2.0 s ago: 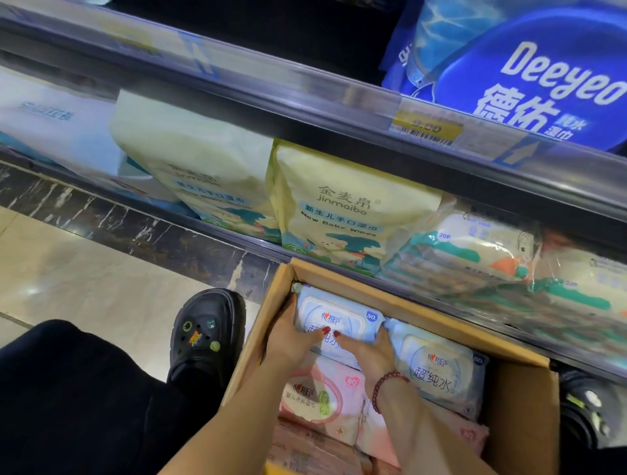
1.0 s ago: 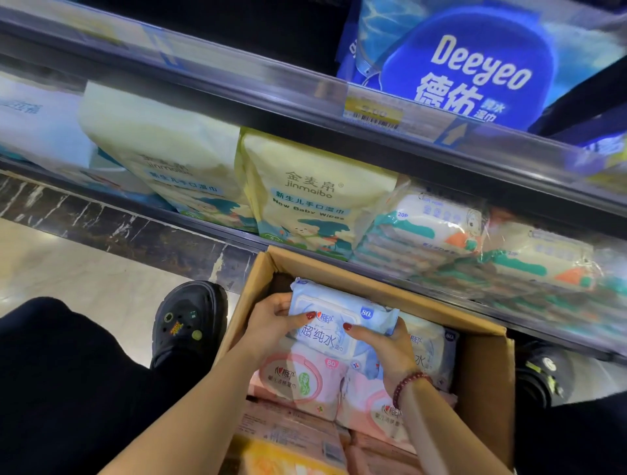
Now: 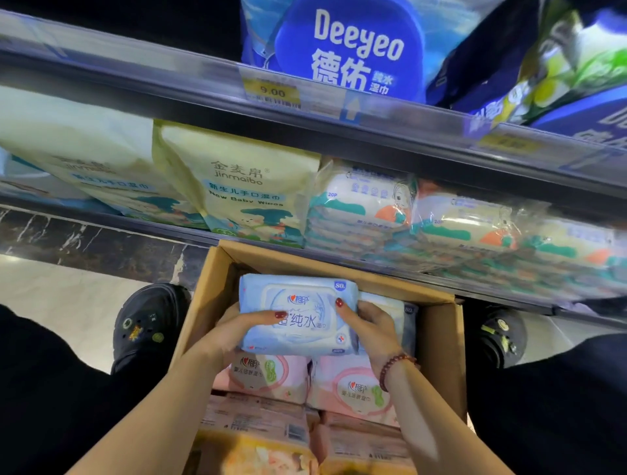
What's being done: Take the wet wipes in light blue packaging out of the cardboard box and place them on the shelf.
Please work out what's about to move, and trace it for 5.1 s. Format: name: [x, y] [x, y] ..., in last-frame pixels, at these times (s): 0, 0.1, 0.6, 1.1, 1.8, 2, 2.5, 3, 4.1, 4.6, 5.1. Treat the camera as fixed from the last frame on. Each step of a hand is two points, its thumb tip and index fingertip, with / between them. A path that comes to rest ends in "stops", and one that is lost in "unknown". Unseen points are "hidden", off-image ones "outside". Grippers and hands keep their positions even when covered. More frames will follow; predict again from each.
light blue wet wipes pack: [298, 315] [289, 313] [283, 308] [279, 307] [277, 313] [273, 322] [163, 357] hidden hidden hidden hidden
light blue wet wipes pack: [390, 318] [373, 322] [374, 324] [368, 323] [368, 322] [369, 320] [456, 370] hidden hidden hidden hidden
left hand: [288, 322]/[287, 299] [281, 316]/[278, 294] [277, 313]/[273, 295] [274, 311]/[272, 296] [276, 315]/[265, 297] [272, 328]/[253, 298] [103, 401]/[117, 346] unknown
right hand: [336, 302]/[337, 316] [363, 306]/[368, 309] [371, 325]/[382, 328] [365, 330]/[370, 315] [356, 328]/[369, 312] [362, 332]/[378, 313] outside/[498, 383] unknown

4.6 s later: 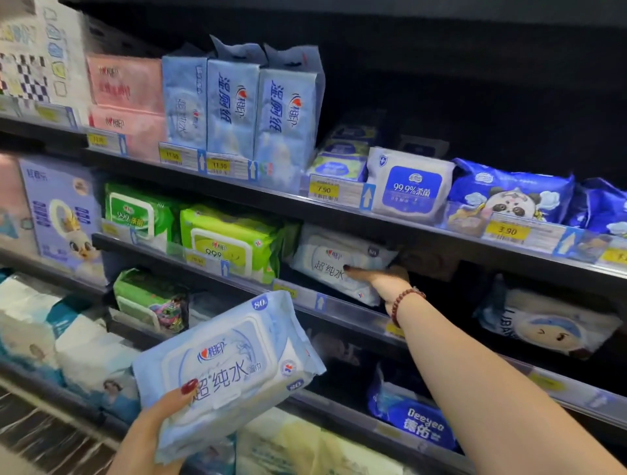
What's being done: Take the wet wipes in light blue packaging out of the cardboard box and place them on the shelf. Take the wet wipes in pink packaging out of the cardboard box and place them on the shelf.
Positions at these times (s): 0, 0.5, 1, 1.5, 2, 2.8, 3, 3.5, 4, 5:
light blue wet wipes pack: [230, 362] [235, 356] [293, 298] [323, 269] [334, 268] [331, 275] [331, 275] [331, 275] hidden hidden
light blue wet wipes pack: [341, 262] [344, 264] [377, 258] hidden hidden hidden hidden hidden hidden hidden
right hand: [343, 260]/[364, 271] [361, 266]/[379, 271] [332, 302]/[327, 291] [349, 264]/[350, 276] [344, 292]/[369, 267] [435, 456]/[449, 392] outside outside outside outside

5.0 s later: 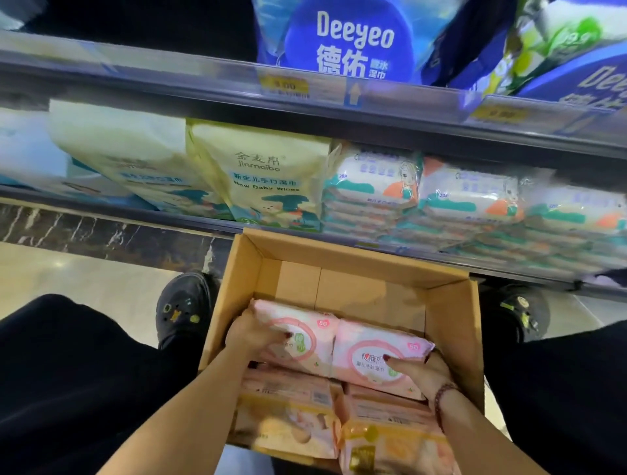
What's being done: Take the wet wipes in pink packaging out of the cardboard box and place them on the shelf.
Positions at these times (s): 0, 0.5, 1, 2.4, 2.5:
left hand: [291, 327]/[252, 310] [287, 337]/[271, 316] [290, 347]/[271, 300] [295, 340]/[287, 313] [297, 339]/[284, 315]
right hand: [381, 366]/[398, 359] [384, 358]/[407, 347] [386, 357]/[409, 343] [381, 363]/[387, 345] [377, 360]/[389, 343]

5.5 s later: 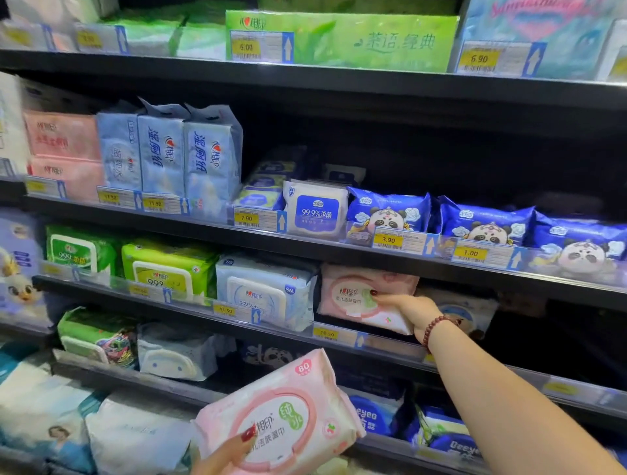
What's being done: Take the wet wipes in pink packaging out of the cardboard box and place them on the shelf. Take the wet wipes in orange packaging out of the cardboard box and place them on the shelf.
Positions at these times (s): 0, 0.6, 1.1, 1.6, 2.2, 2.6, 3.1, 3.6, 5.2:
pink wet wipes pack: hidden hidden [314, 383] [368, 330] [381, 296] [375, 309] [369, 307] [373, 312] hidden

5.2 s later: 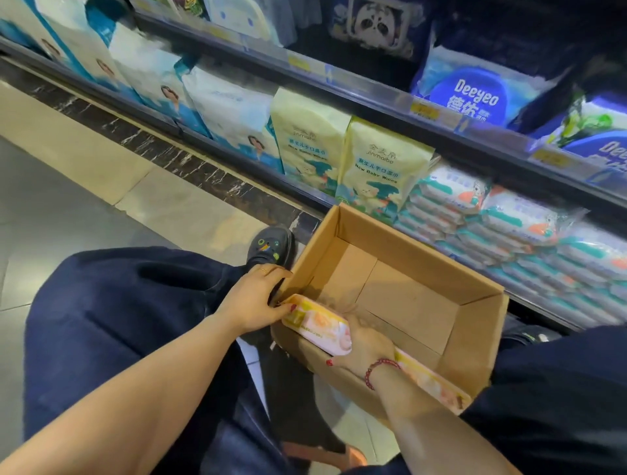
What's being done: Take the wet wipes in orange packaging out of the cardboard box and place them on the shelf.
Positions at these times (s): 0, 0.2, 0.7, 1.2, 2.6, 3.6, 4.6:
orange wet wipes pack: [318, 325] [319, 320] [337, 305] [372, 340] [321, 288] [326, 281] [503, 7]
orange wet wipes pack: [431, 382] [431, 382] [431, 382] [431, 382] [435, 331] [447, 323] hidden
left hand: [297, 303]/[293, 269] [296, 300]/[293, 267] [308, 298]/[282, 252] [361, 324]/[361, 303] [318, 279]/[302, 275] [323, 272]/[304, 265] outside
right hand: [329, 355]/[345, 323] [331, 348]/[345, 318] [351, 318]/[357, 305] [392, 347]/[388, 342] [418, 360]/[438, 343] [426, 332]/[445, 317] unknown

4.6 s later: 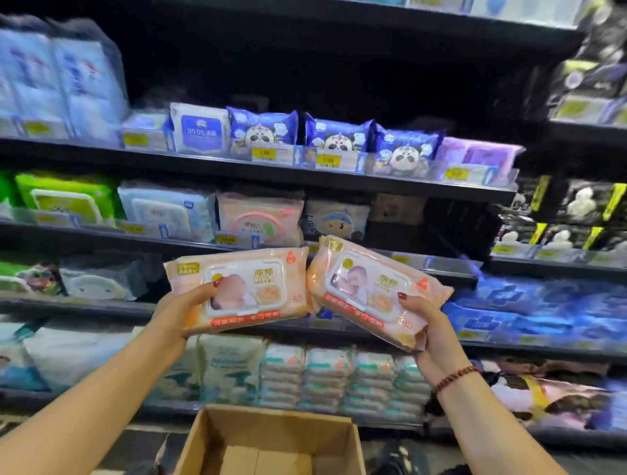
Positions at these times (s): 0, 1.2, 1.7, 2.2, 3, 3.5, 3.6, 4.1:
orange wet wipes pack: [240, 289] hidden hidden [342, 252] [423, 224] stops
orange wet wipes pack: [377, 292] [416, 220] [411, 222] [416, 218] hidden hidden hidden hidden
right hand: [395, 304]/[389, 289] [426, 221]/[434, 224] [434, 229]/[447, 227] [419, 230]/[425, 226] [434, 229]/[452, 220] [441, 237]/[453, 231] [441, 237]/[454, 231] [438, 250]/[451, 233]

